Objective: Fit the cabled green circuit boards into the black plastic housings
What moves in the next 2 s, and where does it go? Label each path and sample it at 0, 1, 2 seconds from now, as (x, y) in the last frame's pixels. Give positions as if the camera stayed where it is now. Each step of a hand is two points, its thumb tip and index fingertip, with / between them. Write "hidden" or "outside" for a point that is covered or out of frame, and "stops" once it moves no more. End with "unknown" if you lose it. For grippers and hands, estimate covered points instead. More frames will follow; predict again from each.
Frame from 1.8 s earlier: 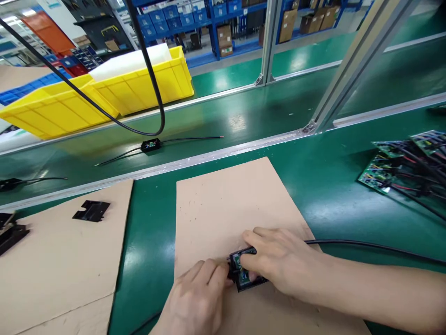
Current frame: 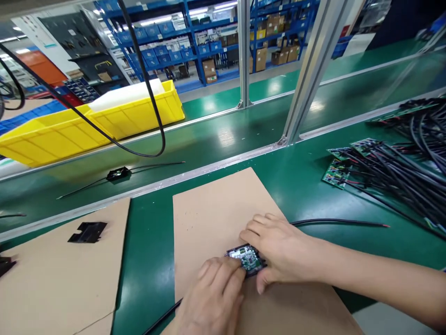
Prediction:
left hand: (236, 289)/(247, 271) (244, 273)/(251, 267) (246, 271)/(252, 269)
right hand: (251, 285)/(248, 249) (280, 254)/(271, 263) (269, 251)/(265, 255)

